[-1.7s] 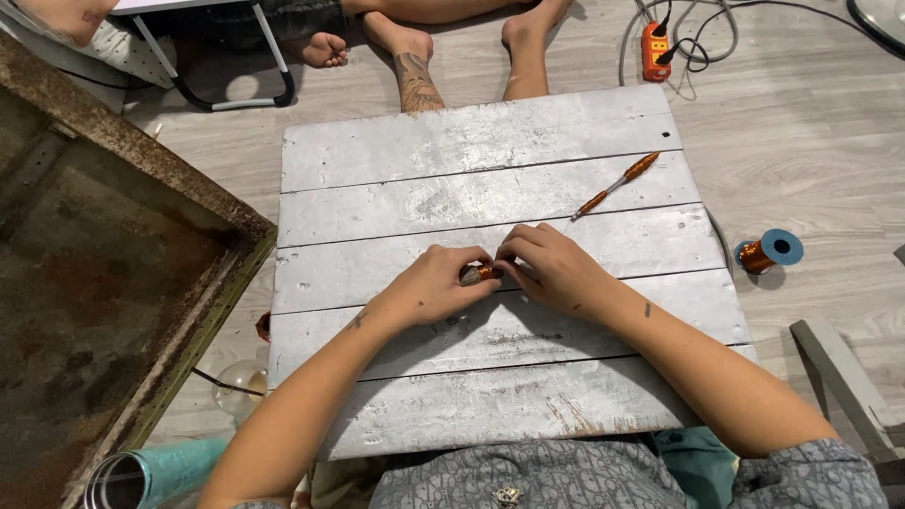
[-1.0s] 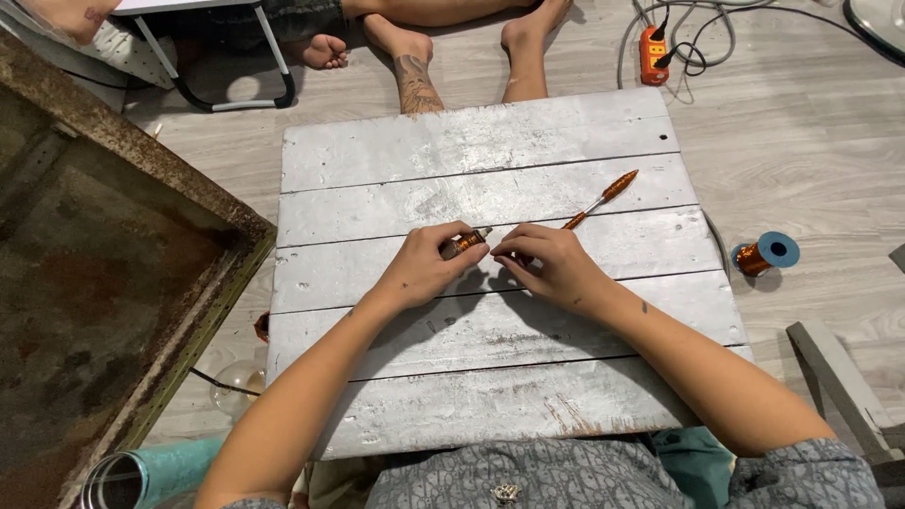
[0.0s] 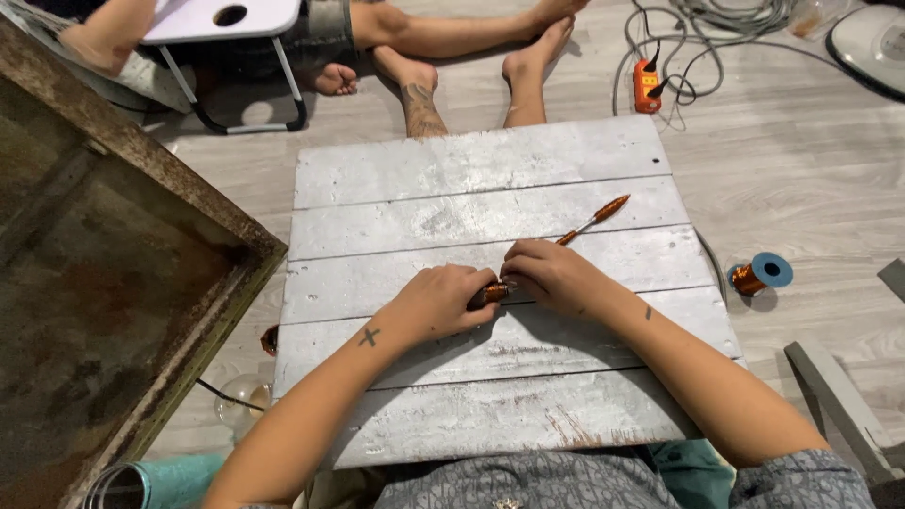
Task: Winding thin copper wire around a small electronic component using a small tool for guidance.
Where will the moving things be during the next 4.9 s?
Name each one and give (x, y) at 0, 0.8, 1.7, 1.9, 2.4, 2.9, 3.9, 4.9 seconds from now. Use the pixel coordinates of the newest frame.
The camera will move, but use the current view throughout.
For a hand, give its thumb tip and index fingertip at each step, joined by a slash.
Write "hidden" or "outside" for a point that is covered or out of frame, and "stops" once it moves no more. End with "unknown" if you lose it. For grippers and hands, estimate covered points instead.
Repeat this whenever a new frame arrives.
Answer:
thick brown copper-wrapped component: (474, 300) (481, 292) (477, 296) (476, 292) (468, 288) (468, 285) stops
left hand: (494, 307)/(485, 289) (492, 292)/(478, 284) (487, 297)/(469, 266) (479, 307)/(468, 272) (471, 306)/(460, 276) (468, 302)/(459, 278) (462, 286)/(452, 258) (484, 299)/(463, 270)
right hand: (512, 275)/(509, 271) (508, 291)/(517, 276) (506, 282)/(512, 275) (503, 280)/(507, 275) (502, 280)/(504, 271) (506, 278)/(508, 272) (494, 284)/(487, 265) (498, 286)/(485, 259)

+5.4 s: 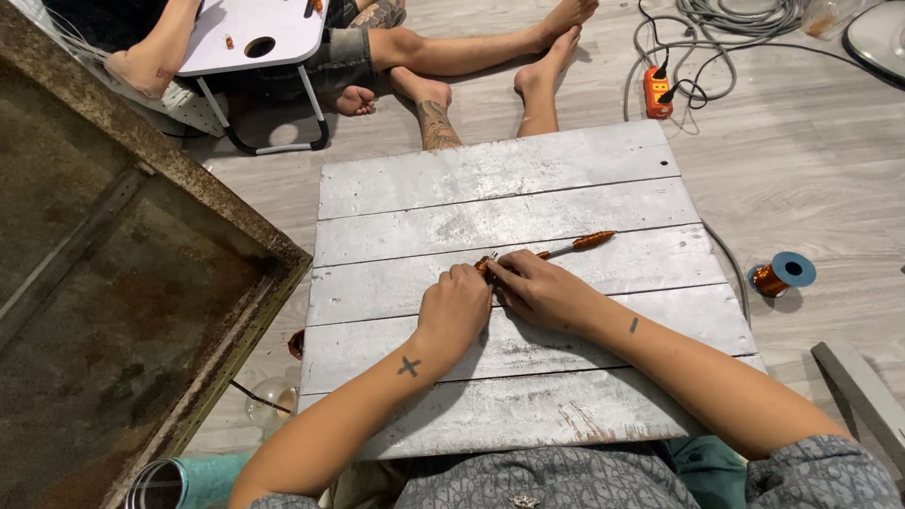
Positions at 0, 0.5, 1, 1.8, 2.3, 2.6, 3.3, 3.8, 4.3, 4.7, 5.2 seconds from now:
thick brown copper-wrapped component: (472, 284) (473, 280) (473, 269) (433, 244) (387, 227) (371, 221) (379, 218) (397, 227) (470, 274) (475, 289) (482, 315)
slim copper and silver pen-like tool: (566, 249) (566, 249) (531, 257) (561, 258) (610, 225) (655, 205) (662, 207) (644, 208) stops
left hand: (486, 292)/(465, 277) (489, 280)/(473, 271) (499, 260)/(494, 271) (434, 209)/(443, 223) (374, 186)/(388, 201) (345, 184)/(365, 195) (357, 183)/(375, 197) (387, 186)/(402, 203) (482, 240)/(491, 247) (475, 272)/(483, 247) (493, 301)/(499, 278)
right hand: (504, 293)/(489, 264) (507, 283)/(489, 262) (508, 279)/(501, 256) (532, 255)/(522, 241) (585, 233)/(573, 210) (623, 205)/(617, 191) (635, 190)/(634, 182) (600, 203)/(588, 176) (495, 269)/(495, 262) (513, 272)/(500, 279) (518, 267)/(528, 273)

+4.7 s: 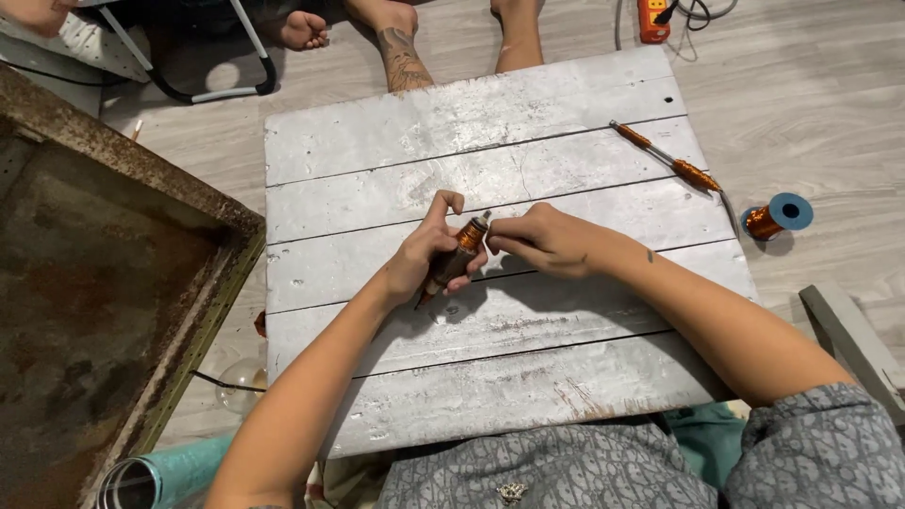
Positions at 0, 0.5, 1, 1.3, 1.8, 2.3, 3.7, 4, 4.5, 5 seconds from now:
thick brown copper-wrapped component: (455, 259) (464, 288) (451, 270) (455, 288) (456, 255) (458, 252) (448, 260) (443, 251) (436, 249) (450, 288)
left hand: (454, 240)/(462, 209) (476, 272)/(482, 244) (458, 248)/(463, 220) (476, 277)/(485, 251) (476, 219)/(491, 241) (475, 213)/(484, 234) (470, 219)/(477, 244) (458, 206)/(468, 234) (450, 205)/(459, 235) (461, 277)/(469, 246)
right hand: (497, 237)/(483, 245) (502, 231)/(515, 236) (502, 254)/(517, 268) (505, 239)/(500, 240) (502, 236)/(513, 244) (567, 463)/(579, 481) (451, 407)/(431, 402) (511, 241)/(518, 207) (479, 234)/(489, 262) (496, 239)/(491, 241)

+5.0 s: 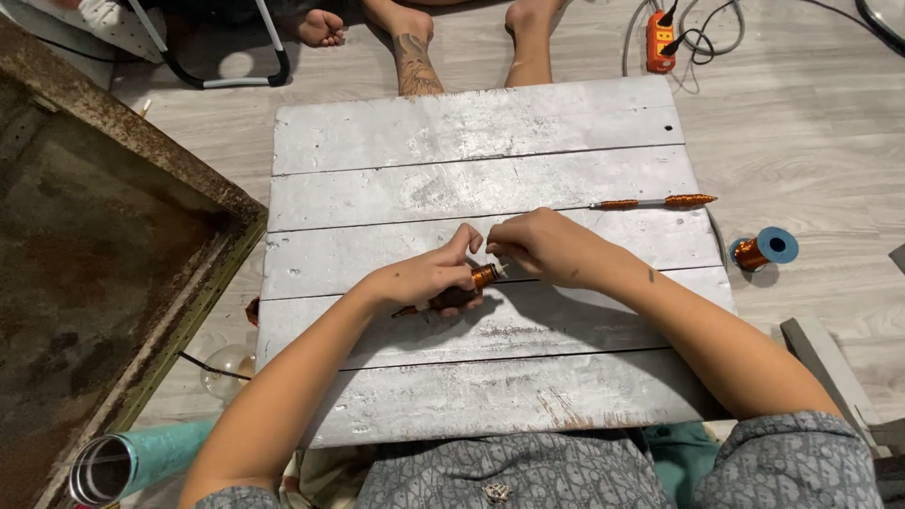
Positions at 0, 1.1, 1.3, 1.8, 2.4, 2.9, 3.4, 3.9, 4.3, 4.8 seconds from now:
thick brown copper-wrapped component: (454, 293) (447, 277) (450, 295) (448, 279) (447, 267) (446, 268) (453, 299) (448, 272) (455, 260) (452, 252)
slim copper and silver pen-like tool: (653, 202) (653, 202) (653, 202) (653, 202) (653, 202) (653, 202) (653, 202) (653, 202) (653, 202) (556, 252)
left hand: (466, 283)/(475, 253) (458, 267)/(462, 235) (464, 289)/(471, 260) (467, 271)/(462, 247) (460, 258)/(457, 230) (457, 258)/(457, 224) (468, 296)/(478, 266) (477, 268)/(472, 275) (477, 257)/(476, 263) (481, 245)/(475, 259)
right hand: (502, 248)/(496, 250) (497, 260)/(495, 269) (498, 252)/(497, 255) (494, 264)/(499, 268) (496, 269)/(496, 270) (491, 259)/(504, 277) (501, 256)/(496, 260) (495, 256)/(492, 256) stops

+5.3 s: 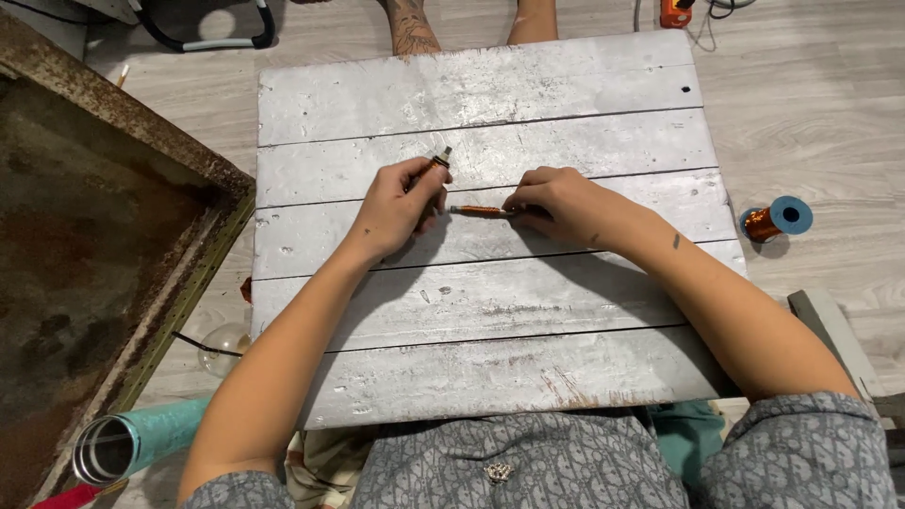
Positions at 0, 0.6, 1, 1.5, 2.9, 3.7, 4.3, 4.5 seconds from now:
thick brown copper-wrapped component: (427, 194) (373, 165) (343, 154) (363, 154) (441, 208) (465, 240) (448, 216) (445, 216)
slim copper and silver pen-like tool: (511, 213) (550, 164) (586, 134) (602, 110) (600, 132) stops
left hand: (442, 170)/(448, 192) (371, 119)/(389, 138) (331, 105)/(353, 123) (356, 109)/(374, 126) (474, 196)/(469, 202) (490, 244)/(471, 208) (470, 220)/(446, 184) (469, 220)/(443, 183)
right hand: (522, 222)/(516, 211) (553, 180)/(544, 164) (576, 141)/(573, 138) (593, 112)/(596, 107) (495, 213)/(493, 213) (488, 217)/(496, 213) (488, 231)/(497, 231) (493, 231)/(496, 230)

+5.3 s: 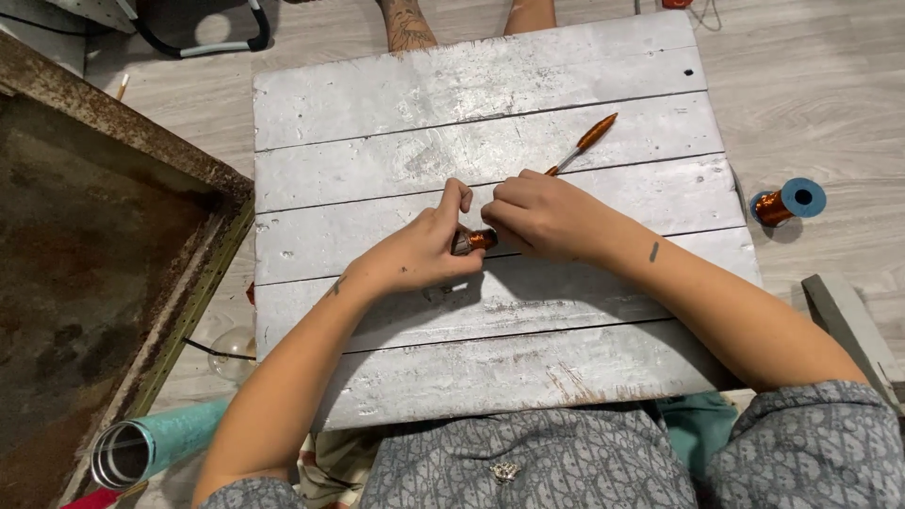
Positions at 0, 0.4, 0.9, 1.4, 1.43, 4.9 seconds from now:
thick brown copper-wrapped component: (460, 245) (452, 226) (448, 217) (459, 244) (460, 249) (426, 197)
left hand: (485, 252)/(465, 214) (477, 233)/(454, 199) (475, 218)/(448, 186) (488, 258)/(466, 215) (490, 264)/(468, 220) (437, 161)/(446, 181)
right hand: (488, 218)/(500, 220) (489, 225)/(504, 228) (497, 225)/(497, 226) (505, 242)/(501, 243) (506, 244)/(500, 243) (786, 496)/(784, 476)

